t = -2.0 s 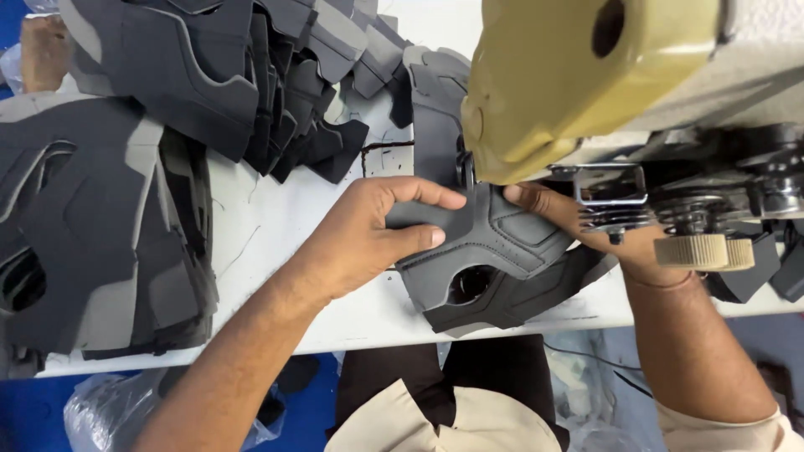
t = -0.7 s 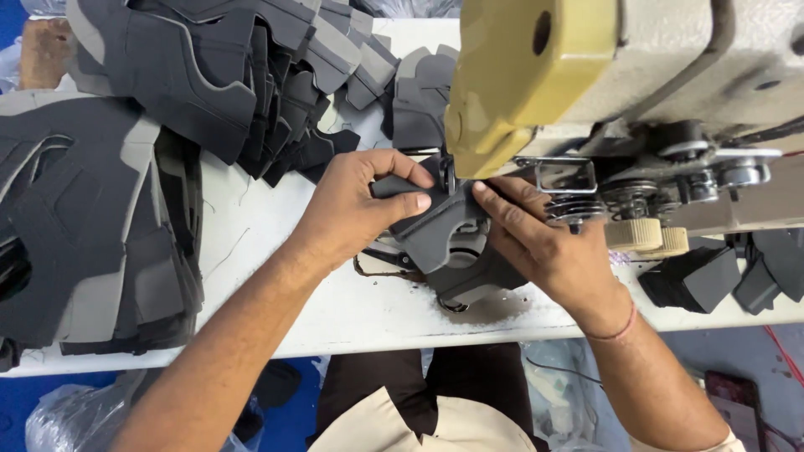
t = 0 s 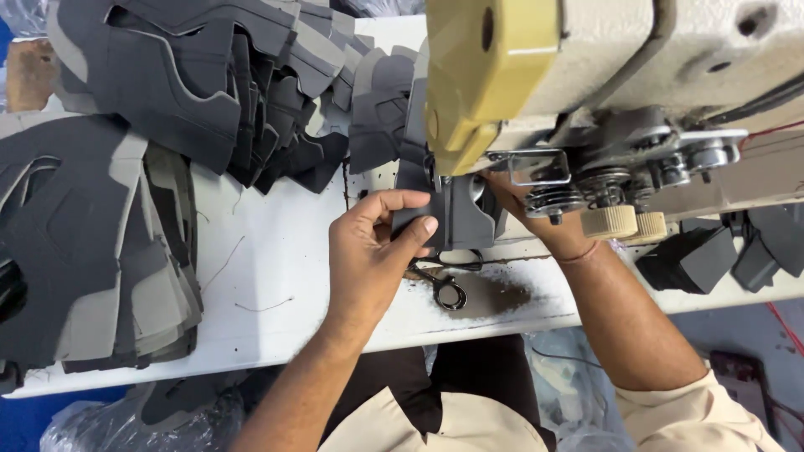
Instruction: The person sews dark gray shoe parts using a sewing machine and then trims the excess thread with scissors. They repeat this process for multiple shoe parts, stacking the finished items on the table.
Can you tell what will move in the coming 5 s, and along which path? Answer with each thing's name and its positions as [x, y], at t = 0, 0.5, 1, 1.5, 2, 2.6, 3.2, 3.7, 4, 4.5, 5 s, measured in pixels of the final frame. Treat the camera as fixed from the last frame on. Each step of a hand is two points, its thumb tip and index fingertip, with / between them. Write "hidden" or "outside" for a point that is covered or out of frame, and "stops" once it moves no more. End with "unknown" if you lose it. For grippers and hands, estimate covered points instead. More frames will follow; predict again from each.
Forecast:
black scissors: [440, 275] [440, 275] [440, 275] [409, 264] [420, 289] [368, 214] [416, 265] [408, 259] stops
dark gray shoe upper: [381, 107] [381, 107] [381, 107] [381, 107] outside [106, 19] [134, 72] stops
dark gray shoe upper: [446, 207] [430, 180] [412, 130] [401, 129] stops
dark gray shoe upper: [69, 232] [69, 232] [69, 232] [69, 232] [69, 232] [69, 232] [69, 232] [46, 236] outside [367, 318] [441, 296]
left hand: [433, 220]/[426, 200] [424, 214]/[415, 148] [421, 193]/[412, 121] [336, 131]/[304, 91] [339, 55]/outside [271, 110]/[241, 58] outside outside outside [231, 267]/[227, 245] [348, 301]/[347, 273]
right hand: [488, 178]/[478, 169] [473, 225]/[467, 193] [472, 195]/[469, 175] [459, 271]/[466, 253] [451, 325]/[450, 305] [364, 270]/[374, 266] [450, 283]/[445, 261] [544, 277]/[545, 263] unknown

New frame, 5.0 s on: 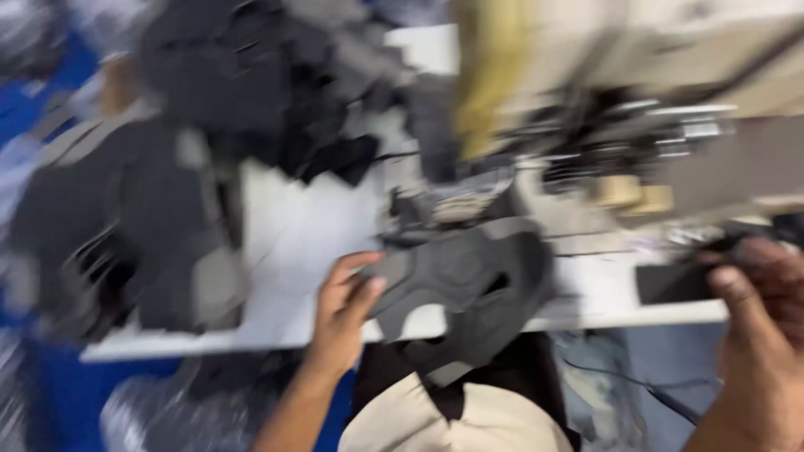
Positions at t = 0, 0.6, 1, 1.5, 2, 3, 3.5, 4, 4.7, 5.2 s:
dark gray shoe upper: [465, 289] [445, 307] [438, 321] [451, 326] [469, 334] [478, 231] [467, 226] [462, 214] [467, 203] [453, 180]
small dark fabric piece: [678, 282] [387, 299] [390, 313] [400, 312] [402, 320] [416, 205] [414, 194] [415, 177] hidden hidden
left hand: [377, 283]/[377, 259] [345, 301]/[377, 277] [386, 320]/[385, 287] [395, 321]/[396, 294] [418, 332]/[437, 306] [436, 219]/[450, 190] [440, 206]/[443, 187] [437, 190]/[440, 170] [450, 211]/[447, 186] [445, 203]/[440, 150]
right hand: [704, 272]/[722, 258] [411, 282]/[413, 271] [419, 295]/[429, 257] [439, 299]/[442, 287] [465, 303]/[462, 280] [490, 175]/[510, 121] [499, 237]/[486, 197] [507, 213]/[482, 181] [506, 155]/[496, 139] [490, 218]/[495, 184]

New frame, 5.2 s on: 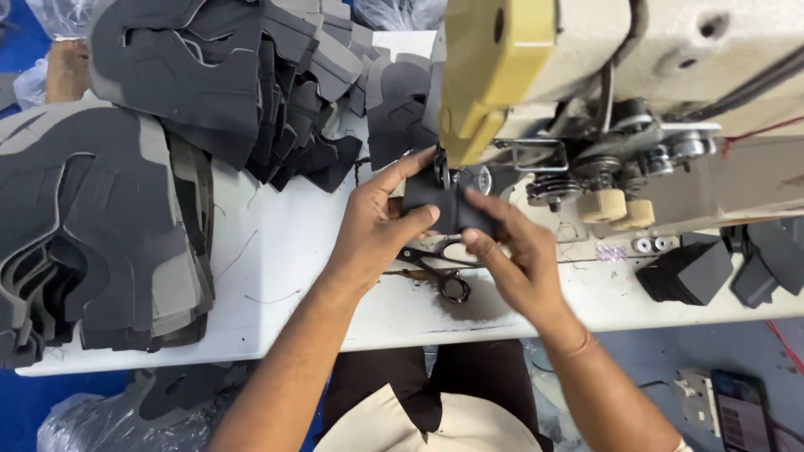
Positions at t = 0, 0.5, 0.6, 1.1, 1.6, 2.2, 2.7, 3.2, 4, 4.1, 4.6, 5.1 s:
black scissors: [435, 269] [435, 269] [435, 269] [435, 269] [417, 295] [366, 218] [390, 209] [416, 289] [426, 270] [428, 271] [417, 262] [417, 262]
dark gray shoe upper: [400, 107] [400, 107] [400, 107] [400, 107] [374, 89] [368, 85] [365, 86] outside [168, 81] stops
dark gray shoe upper: [446, 188] [436, 165] [434, 153] [417, 133] stops
dark gray shoe upper: [85, 216] [85, 216] [85, 216] [85, 216] [85, 216] [85, 216] [85, 216] [85, 216] [93, 212] [95, 211] [27, 224] [213, 264]
left hand: [434, 211]/[429, 156] [434, 202]/[426, 132] [435, 194]/[426, 124] [396, 183]/[370, 122] [373, 132]/[370, 110] [367, 140]/[366, 117] [370, 125]/[364, 99] outside outside [19, 281]/outside [8, 280]/outside [195, 266]/[190, 235]
right hand: [477, 227]/[483, 193] [477, 214]/[478, 178] [479, 205]/[480, 175] [471, 261]/[478, 237] [443, 335]/[443, 316] [357, 246]/[383, 236] [377, 238]/[395, 248] [424, 337]/[444, 306] [460, 293]/[454, 268] [460, 293]/[455, 268] [634, 287]/[647, 280] [729, 261]/[746, 239]

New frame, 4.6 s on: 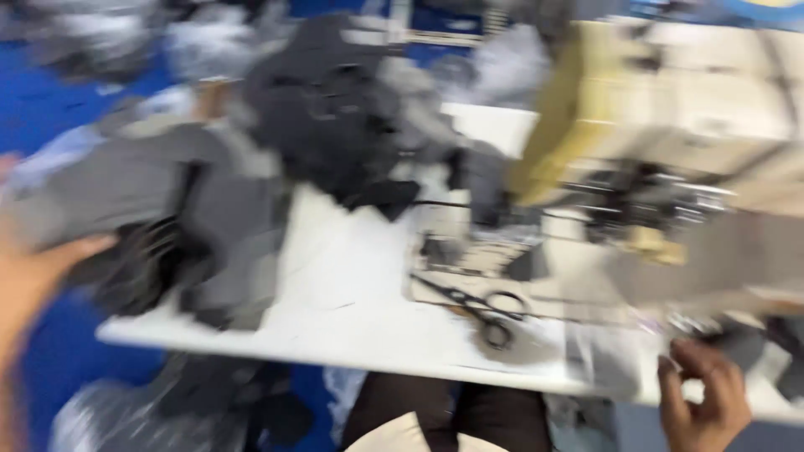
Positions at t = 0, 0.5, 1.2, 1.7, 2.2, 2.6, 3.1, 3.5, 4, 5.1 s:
dark gray shoe upper: [151, 213] [279, 269] [473, 354] [476, 357] [473, 369] [472, 374] [466, 376] [478, 384] [508, 295] [495, 274]
small dark fabric piece: hidden hidden [519, 337] [419, 326] [431, 341] [433, 345] [418, 349] [425, 360] [455, 256] [455, 236]
left hand: [144, 249]/[67, 183] [262, 273]/[263, 246] [401, 315]/[417, 298] [404, 317]/[418, 305] [417, 348]/[423, 318] [421, 350]/[425, 329] [423, 358]/[438, 349] [433, 369]/[454, 352] [467, 270]/[488, 251] [475, 251]/[481, 236]
right hand: [666, 356]/[679, 350] [764, 346]/[782, 329] [557, 341]/[565, 325] [443, 327]/[449, 308] [459, 339]/[463, 322] [463, 340]/[467, 330] [456, 345]/[463, 333] [486, 358]/[491, 336] [530, 257]/[533, 245] [515, 279]/[520, 242]

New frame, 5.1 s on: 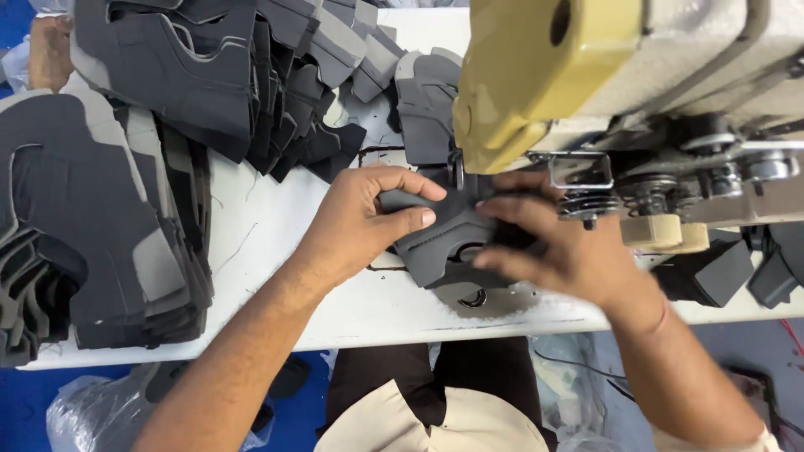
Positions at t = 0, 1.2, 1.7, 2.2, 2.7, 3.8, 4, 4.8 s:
black scissors: [420, 273] [420, 273] [420, 273] [420, 273] [420, 273] [379, 217] [382, 216] [405, 287]
dark gray shoe upper: [427, 107] [427, 107] [427, 107] [427, 107] [427, 107] [369, 68] [372, 72] outside
dark gray shoe upper: [462, 232] [461, 213] [459, 193] [446, 163] [435, 118] stops
left hand: [433, 220]/[438, 198] [443, 223]/[443, 196] [448, 210]/[434, 178] [449, 213]/[437, 136] [444, 178]/[426, 105] [376, 107]/[393, 77] [378, 113]/[394, 84] outside
right hand: [486, 247]/[488, 200] [517, 171]/[506, 162] [513, 167]/[515, 147] [486, 219]/[490, 182] [495, 182]/[497, 187] [360, 250]/[390, 239] [356, 250]/[389, 240] [425, 324]/[441, 291]

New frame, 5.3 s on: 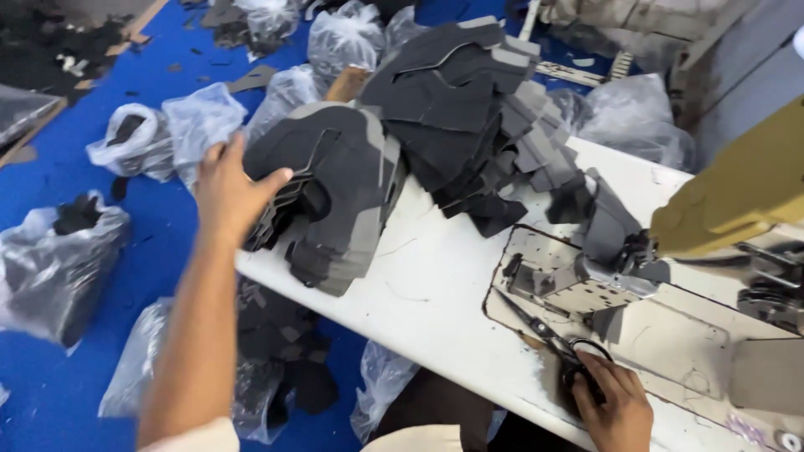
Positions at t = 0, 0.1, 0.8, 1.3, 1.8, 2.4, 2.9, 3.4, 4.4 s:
black scissors: [553, 342] [550, 340] [560, 324] [560, 324] [560, 324] [560, 324] [560, 324] [560, 324] hidden
dark gray shoe upper: [320, 176] [312, 173] [428, 283] [512, 363] [538, 383] [532, 391] [529, 398] [528, 411] [603, 339]
small dark fabric piece: hidden hidden hidden hidden [783, 451] [502, 338] [516, 357] [512, 370] [580, 271]
left hand: [286, 175]/[237, 134] [279, 189]/[237, 152] unknown
right hand: [577, 378]/[582, 352] [575, 380]/[579, 354] outside outside outside [528, 344]/[536, 329] [548, 361]/[557, 349] [555, 369]/[560, 365] [663, 280]/[690, 249]

